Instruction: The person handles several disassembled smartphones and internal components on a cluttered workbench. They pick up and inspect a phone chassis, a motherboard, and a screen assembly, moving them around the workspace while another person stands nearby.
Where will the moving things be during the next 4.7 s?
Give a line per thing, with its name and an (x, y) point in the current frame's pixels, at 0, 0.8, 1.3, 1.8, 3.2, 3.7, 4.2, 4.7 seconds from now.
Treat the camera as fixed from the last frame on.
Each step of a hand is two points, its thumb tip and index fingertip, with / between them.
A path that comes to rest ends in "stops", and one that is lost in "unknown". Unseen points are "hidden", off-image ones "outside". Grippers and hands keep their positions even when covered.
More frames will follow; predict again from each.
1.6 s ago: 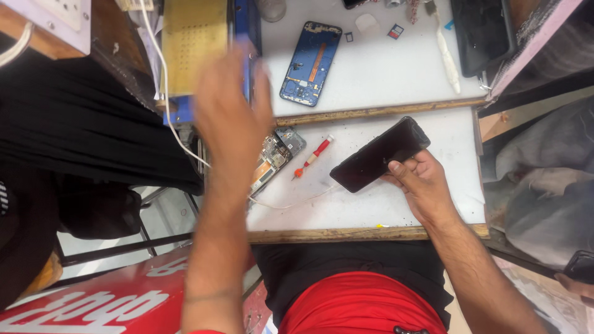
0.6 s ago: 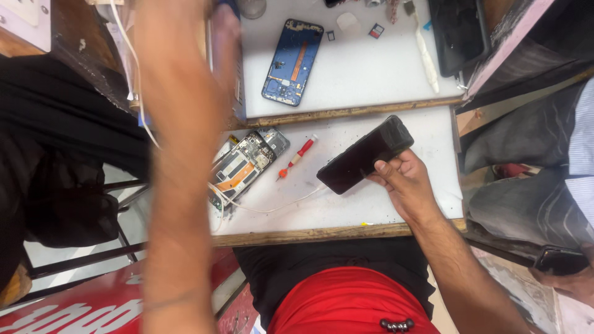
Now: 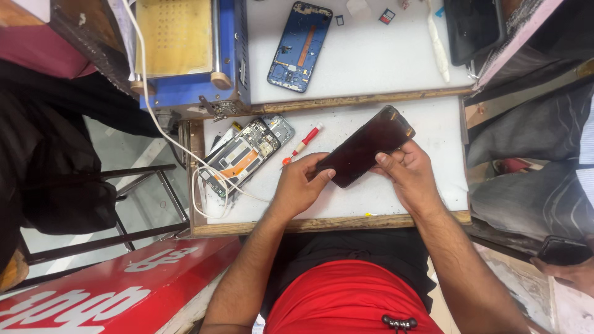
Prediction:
black phone screen assembly: (365, 147) (367, 147) (372, 152) (374, 153) (371, 146) (371, 146) (371, 151) (389, 147)
small red screwdriver: (302, 146) (302, 146) (302, 146) (302, 146) outside outside stops
left hand: (332, 172)/(333, 157) (332, 173)/(334, 158) (334, 178)/(336, 163) (338, 178)/(339, 163) (421, 8)/outside (315, 172)/(308, 148) (328, 184)/(320, 157) (342, 170)/(343, 157)
right hand: (380, 154)/(378, 141) (382, 157)/(382, 142) (387, 162)/(385, 147) (389, 162)/(386, 148) (388, 155)/(387, 143) (387, 153)/(384, 137) (388, 156)/(385, 144) (406, 151)/(419, 114)

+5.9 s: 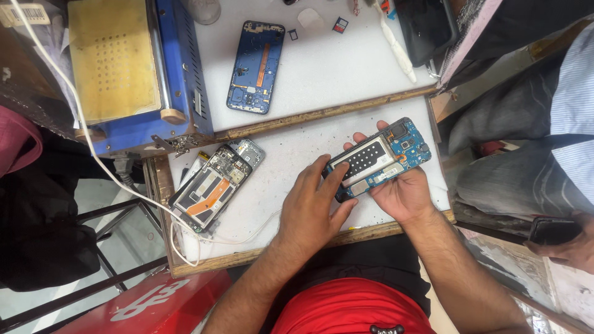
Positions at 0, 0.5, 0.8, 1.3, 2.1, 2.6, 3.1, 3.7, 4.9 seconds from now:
black phone screen assembly: hidden hidden hidden hidden (344, 152) (343, 158) (338, 181) (341, 182) (311, 187)
phone chassis with blue motherboard: (377, 160) (372, 161) (359, 163) (358, 161) hidden hidden hidden hidden (347, 181)
left hand: (355, 205)/(343, 162) (349, 204)/(330, 165) (339, 206)/(321, 168) (338, 207)/(331, 167) (313, 191)/(310, 161) (335, 200)/(308, 148) (323, 217)/(313, 168) (334, 215)/(324, 167) (322, 222)/(292, 164)
right hand: (391, 153)/(381, 124) (388, 180)/(371, 122) (371, 178)/(362, 126) (367, 175)/(366, 123) (367, 159)/(366, 134) (361, 170)/(365, 145) (380, 197)/(378, 190) (387, 190)/(382, 168) (367, 203)/(355, 181)

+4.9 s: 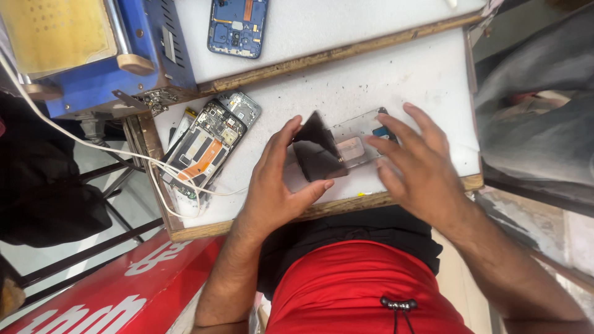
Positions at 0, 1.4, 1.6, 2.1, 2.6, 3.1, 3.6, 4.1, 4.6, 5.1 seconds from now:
black phone screen assembly: (317, 147) (334, 96) stops
phone chassis with blue motherboard: (360, 139) (352, 146) (349, 149) (348, 149) (358, 148) (351, 144) (370, 138) (375, 142) (376, 148) (379, 159)
left hand: (329, 186)/(295, 119) (304, 154)/(300, 142) (303, 178)/(298, 165) (298, 178)/(293, 164) (339, 184)/(345, 141) (314, 169)/(355, 138) (350, 188)/(360, 143) (364, 192)/(366, 145) (358, 197)/(368, 153) (343, 194)/(374, 162)
right hand: (381, 165)/(370, 139) (399, 152)/(403, 114) (382, 171)/(384, 126) (378, 169)/(386, 131) (398, 173)/(423, 127) (383, 140)/(391, 126) (390, 150)/(385, 126) (396, 148)/(385, 128) (391, 144)/(390, 135) (403, 152)/(393, 141)

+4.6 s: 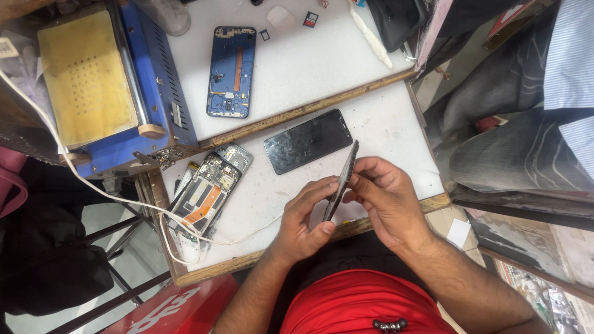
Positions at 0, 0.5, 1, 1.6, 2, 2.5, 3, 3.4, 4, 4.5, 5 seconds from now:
black phone screen assembly: (308, 141) (308, 141) (308, 141) (308, 141) (307, 142) (284, 149) (318, 165) (267, 156) (282, 152) (331, 161) (339, 148)
phone chassis with blue motherboard: (342, 182) (347, 191) (355, 190) (347, 181) (338, 186) (331, 191) (332, 196) (326, 188) (326, 192) (310, 196) (328, 191)
left hand: (332, 226)/(336, 187) (318, 225)/(344, 194) (327, 227)/(349, 195) (342, 213)/(342, 181) (299, 173)/(296, 136) (282, 203)/(260, 161) (311, 213)/(286, 166) (262, 189)/(269, 154) (286, 172)/(279, 151) (311, 159)/(312, 147) (315, 182)/(327, 161)
right hand: (353, 178)/(352, 170) (366, 183)/(357, 174) (374, 179)/(366, 171) (415, 150)/(419, 119) (391, 174)/(379, 161) (337, 196)/(328, 174) (341, 173)/(340, 163) (331, 209)/(325, 173) (334, 175)/(343, 132) (347, 167)/(340, 137) (351, 149)/(344, 138)

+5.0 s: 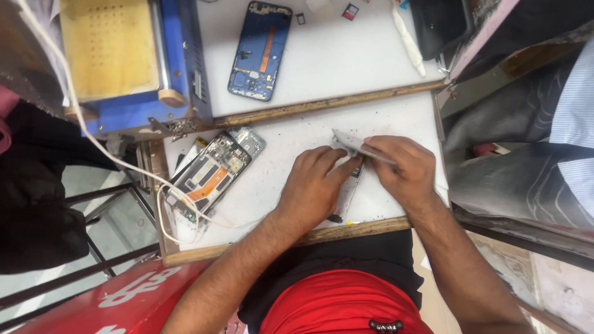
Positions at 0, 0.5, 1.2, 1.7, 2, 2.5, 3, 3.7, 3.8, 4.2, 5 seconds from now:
black phone screen assembly: (364, 148) (360, 154) (358, 149) (363, 137) (357, 150) (359, 142) (359, 149) (358, 146) (353, 145) (355, 151) (336, 178)
phone chassis with blue motherboard: (347, 190) (347, 194) (348, 191) (351, 182) (350, 191) (354, 189) (353, 194) (351, 185) (348, 183) (340, 174) hidden
left hand: (334, 179)/(351, 160) (338, 184)/(353, 172) (340, 188)/(354, 166) (339, 184)/(356, 163) (339, 184)/(359, 164) (342, 187)/(359, 167) (345, 187)/(360, 170) (345, 199)/(360, 176) (347, 203)/(359, 181) (355, 204)/(354, 193) (286, 220)/(284, 204)
right hand: (375, 151)/(372, 139) (372, 148)/(370, 143) (369, 150)/(371, 144) (375, 148)/(377, 135) (384, 147)/(377, 139) (372, 149)/(378, 141) (372, 149)/(377, 144) (370, 149)/(373, 140) (368, 149)/(370, 140) (372, 152)/(372, 146) (366, 185)/(321, 168)

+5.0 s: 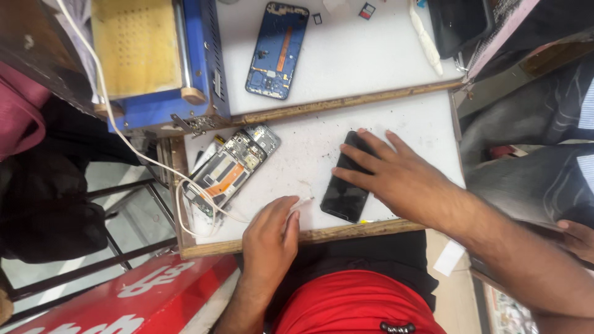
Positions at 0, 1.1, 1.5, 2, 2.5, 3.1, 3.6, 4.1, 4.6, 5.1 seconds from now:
black phone screen assembly: (351, 176) (403, 137) (403, 143) (394, 141) (398, 140) (410, 145) (394, 152) (379, 153) (344, 155) (324, 157)
white charging cable: (187, 179) (178, 191) (190, 190) (193, 194) (190, 196) (194, 193) (194, 191) (203, 189) stops
left hand: (299, 216)/(298, 200) (323, 202)/(322, 184) (358, 195)/(362, 178) (346, 185)/(352, 167) (350, 185)/(350, 170) (345, 190)/(348, 176) (343, 189)/(337, 167) (361, 193)/(360, 151) (329, 187)/(336, 144) (315, 195)/(309, 154)
right hand: (381, 185)/(336, 166) (417, 127)/(395, 111) (418, 126)/(400, 98) (389, 158)/(394, 103) (392, 158)/(399, 104) (389, 169)/(418, 109) (373, 174)/(398, 123) (363, 180)/(366, 142) (450, 207)/(471, 177) (425, 196)/(419, 187)

